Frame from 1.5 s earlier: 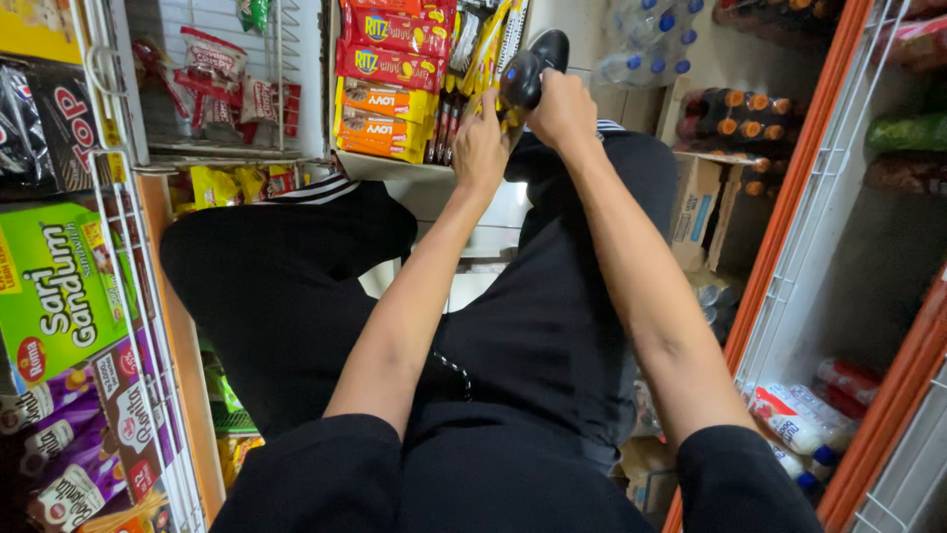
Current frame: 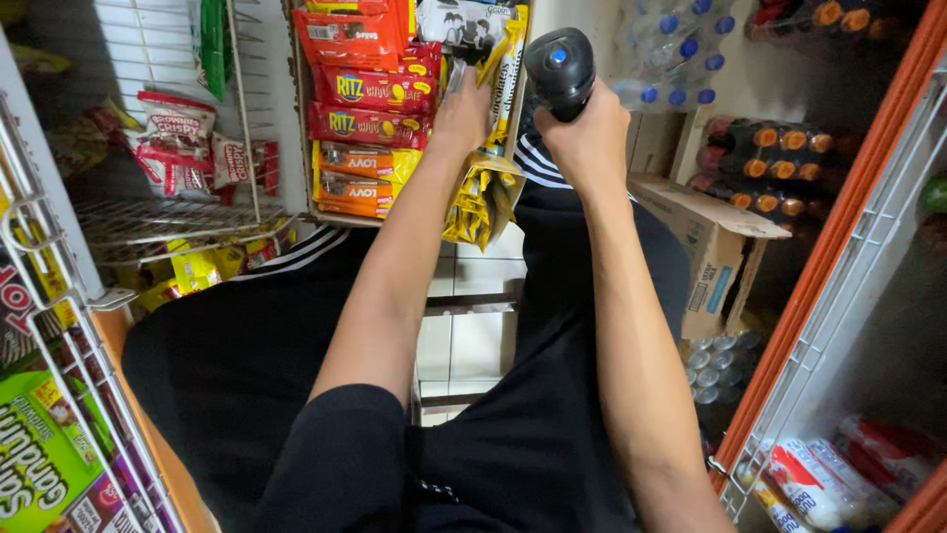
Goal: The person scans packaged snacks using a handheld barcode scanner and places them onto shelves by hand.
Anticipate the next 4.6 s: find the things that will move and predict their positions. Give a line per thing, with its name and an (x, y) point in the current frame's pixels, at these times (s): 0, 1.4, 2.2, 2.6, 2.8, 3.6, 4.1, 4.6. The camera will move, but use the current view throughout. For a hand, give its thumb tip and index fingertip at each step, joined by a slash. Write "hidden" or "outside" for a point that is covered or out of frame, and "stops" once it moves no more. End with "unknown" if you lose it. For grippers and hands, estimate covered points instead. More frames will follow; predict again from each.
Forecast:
black handheld barcode scanner: (561, 71) (523, 307) (494, 367) (552, 329) (570, 286) (559, 199) (584, 54) (579, 17)
yellow wrapped snack bar: hidden (444, 346) (416, 342) (473, 333) (543, 319) hidden hidden hidden
left hand: (483, 116)/(480, 104) (454, 359)/(438, 328) (436, 333)/(422, 313) (445, 332)/(432, 303) (442, 307)/(438, 290) (442, 296)/(442, 282) (454, 154)/(454, 143) (500, 115)/(499, 95)
right hand: (543, 110)/(559, 89) (491, 344)/(490, 325) (473, 398)/(492, 373) (522, 358)/(530, 348) (553, 320)/(569, 289) (548, 234)/(560, 207) (555, 80)/(582, 59) (547, 48)/(565, 38)

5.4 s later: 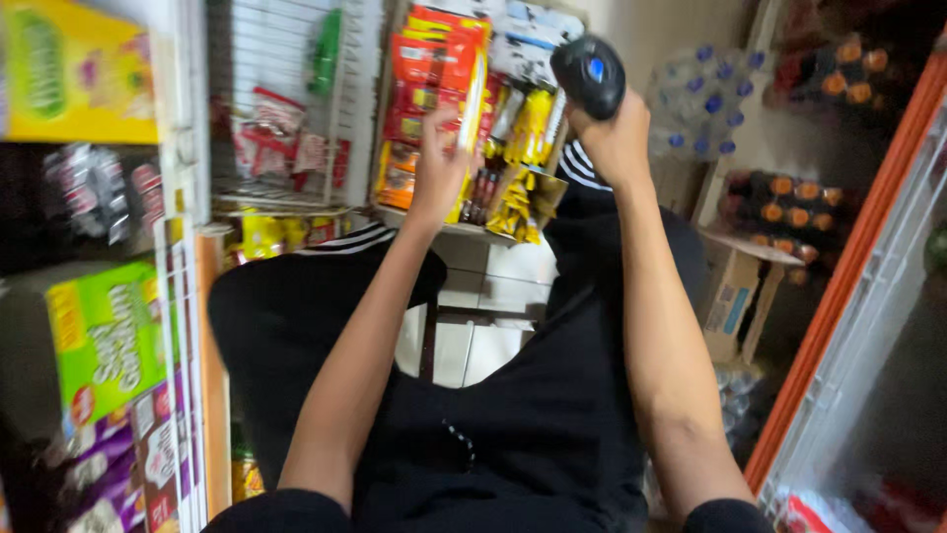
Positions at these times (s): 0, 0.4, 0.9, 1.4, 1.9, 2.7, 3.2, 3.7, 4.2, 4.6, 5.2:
black handheld barcode scanner: (590, 77) (542, 185) (531, 212) (505, 310) (500, 265) (601, 157) (646, 104) (603, 68) (602, 50) (570, 97) (547, 163)
yellow wrapped snack bar: (473, 101) (485, 232) (474, 231) (450, 245) (467, 285) (564, 198) hidden hidden hidden hidden hidden
yellow wrapped snack bar: hidden hidden hidden hidden hidden hidden hidden hidden hidden (503, 155) (485, 195)
left hand: (470, 147)/(455, 120) (472, 263)/(473, 236) (467, 248)/(466, 220) (446, 251)/(442, 227) (487, 284)/(480, 261) (468, 245)/(464, 226) (469, 201)/(468, 188) (543, 131)/(529, 111) (577, 96)/(559, 62) (495, 180)/(501, 185) (475, 220)/(475, 191)
right hand: (572, 106)/(583, 88) (503, 218)/(512, 186) (483, 236)/(492, 221) (506, 340)/(516, 311) (481, 302)/(487, 287) (588, 196)/(605, 169) (618, 121)/(636, 108) (593, 96)/(612, 70) (588, 82)/(607, 58) (545, 134)/(545, 122) (514, 192)/(525, 186)

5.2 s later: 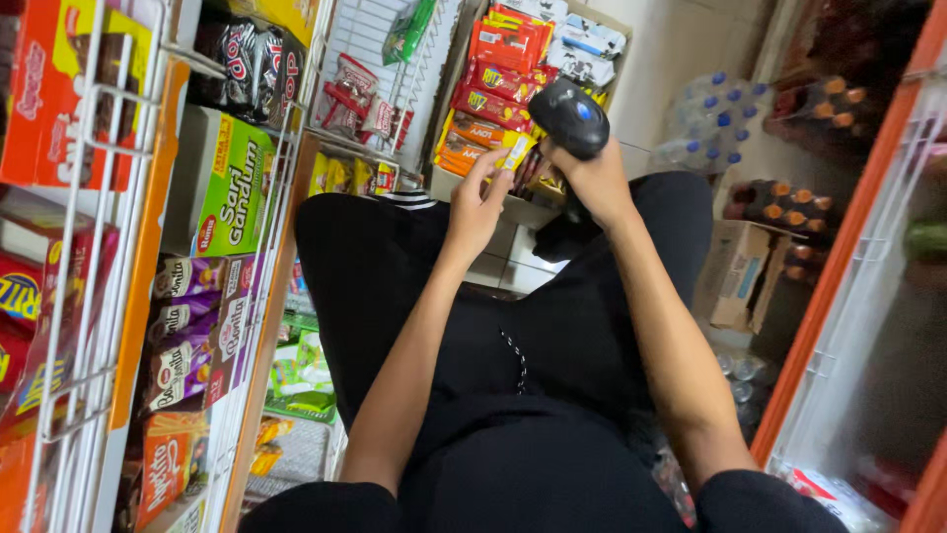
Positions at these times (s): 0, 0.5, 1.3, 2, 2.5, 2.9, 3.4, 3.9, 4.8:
black handheld barcode scanner: (570, 121) (560, 204) (615, 140) (605, 136) (582, 153) (574, 153) (589, 133) (575, 140) (579, 110)
small display carton of yellow snack bars: (543, 178) (543, 178) (543, 178) (543, 178) (551, 195) (550, 186) (548, 166) (531, 170) (525, 151)
yellow wrapped snack bar: (516, 154) (507, 166) (578, 173) hidden hidden hidden hidden hidden hidden
left hand: (507, 178)/(507, 156) (499, 181)/(499, 159) (497, 208)/(496, 194) (505, 221)/(499, 206) (539, 218)/(528, 208) (539, 211)/(526, 195) (531, 195)/(514, 166) (521, 184)/(499, 167) (529, 205)/(485, 133)
right hand: (543, 145)/(551, 142) (561, 235)/(571, 194) (606, 173)/(615, 145) (603, 157)/(610, 139) (570, 177)/(592, 168) (571, 167)/(588, 160) (582, 163)/(590, 155) (566, 171)/(569, 155) (570, 142)/(574, 116)

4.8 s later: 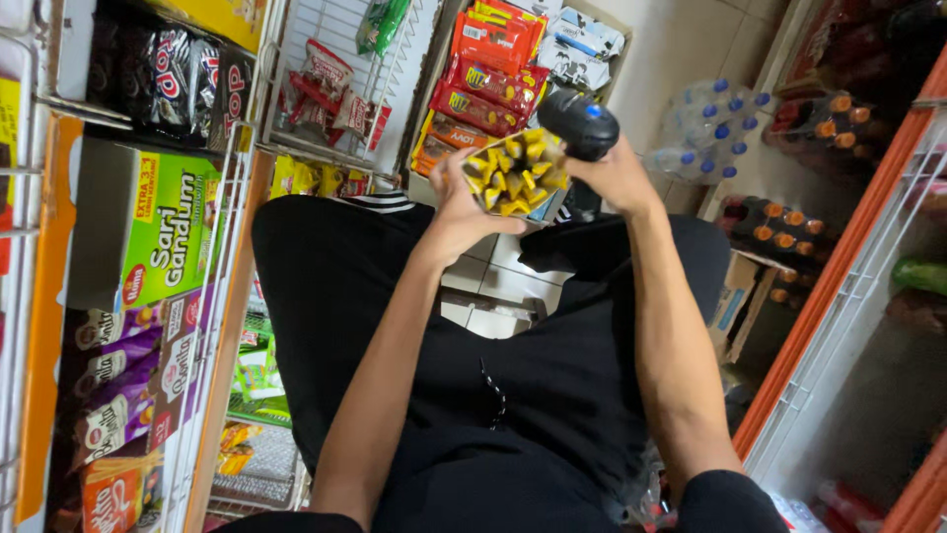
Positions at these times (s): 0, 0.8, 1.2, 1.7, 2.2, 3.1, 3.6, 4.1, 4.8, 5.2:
black handheld barcode scanner: (579, 127) (643, 15) (599, 58) outside outside outside outside outside (625, 102) (596, 105)
small display carton of yellow snack bars: (516, 175) (415, 47) outside outside outside outside outside outside hidden hidden
left hand: (517, 227)/(473, 146) (439, 120)/(344, 54) outside outside outside outside outside outside (478, 177)/(474, 164) (511, 200)/(513, 179)
right hand: (567, 161)/(573, 132) (588, 48)/(602, 17) (557, 79)/(566, 60) outside outside outside outside outside (597, 116)/(600, 116) (580, 130)/(590, 120)

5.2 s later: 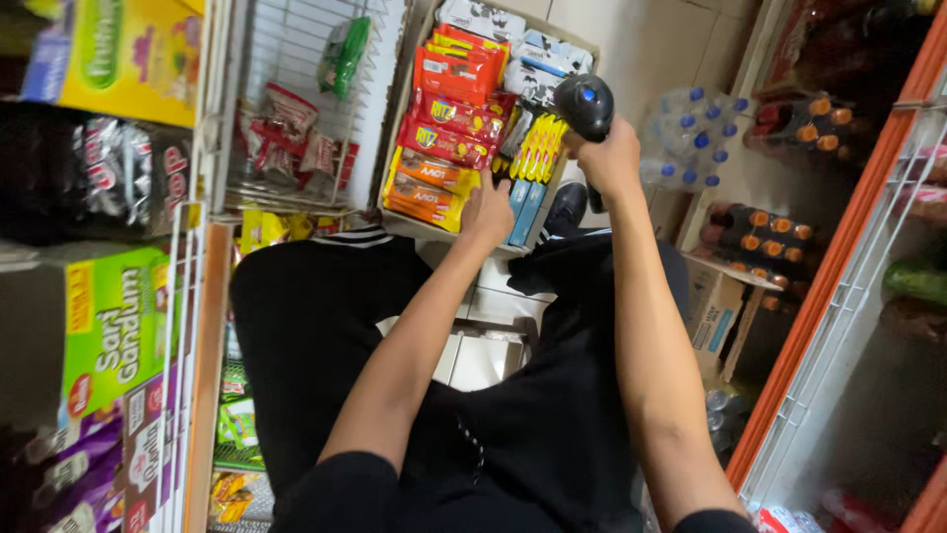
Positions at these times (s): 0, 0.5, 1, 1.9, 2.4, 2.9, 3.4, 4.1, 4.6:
black handheld barcode scanner: (584, 111) (572, 111) (550, 128) (388, 321) (391, 304) (402, 289) (447, 266) (421, 288) (413, 305)
black wrapped chocolate bar: (515, 132) (505, 127) (504, 195) (319, 241) (142, 46) (203, 0) (135, 99) hidden hidden
left hand: (502, 206)/(503, 184) (509, 158)/(509, 144) (504, 203)/(490, 186) (311, 212)/(351, 205) (236, 80)/(195, 27) (249, 26)/(243, 14) (382, 206)/(372, 186) (398, 263)/(390, 250) (390, 277)/(382, 265)
right hand: (568, 138)/(579, 126) (554, 138)/(574, 113) (545, 155)/(555, 130) (439, 358)/(401, 290) (416, 333)/(395, 293) (410, 321)/(391, 274) (467, 298)/(453, 258) (432, 316)/(436, 286) (422, 329)/(423, 303)

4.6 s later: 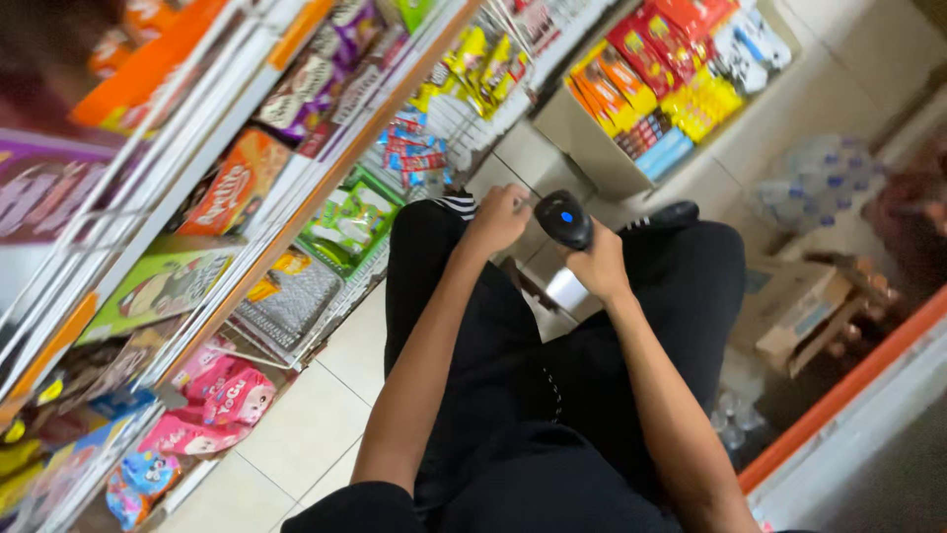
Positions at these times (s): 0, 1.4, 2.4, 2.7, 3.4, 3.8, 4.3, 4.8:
black handheld barcode scanner: (564, 221) (664, 138) (677, 121) (672, 121) (577, 272) (566, 274) (545, 216) (602, 93)
red-orange Snaps snack packet: (695, 12) hidden (577, 126) (577, 127) (536, 210) (478, 270) (475, 213) outside
large cardboard box of assorted snacks: (669, 81) (641, 101) (579, 188) stops
left hand: (525, 208)/(521, 197) (558, 175)/(555, 185) (565, 140)/(570, 120) (557, 137)/(561, 127) (518, 205)/(524, 190) (470, 244)/(477, 213) (474, 200)/(487, 180) outside
right hand: (563, 243)/(571, 223) (657, 163)/(667, 152) (669, 150)/(677, 138) (667, 148)/(675, 133) (613, 295)/(592, 247) (545, 315)/(549, 282) (499, 232)/(512, 191) (548, 97)/(562, 76)

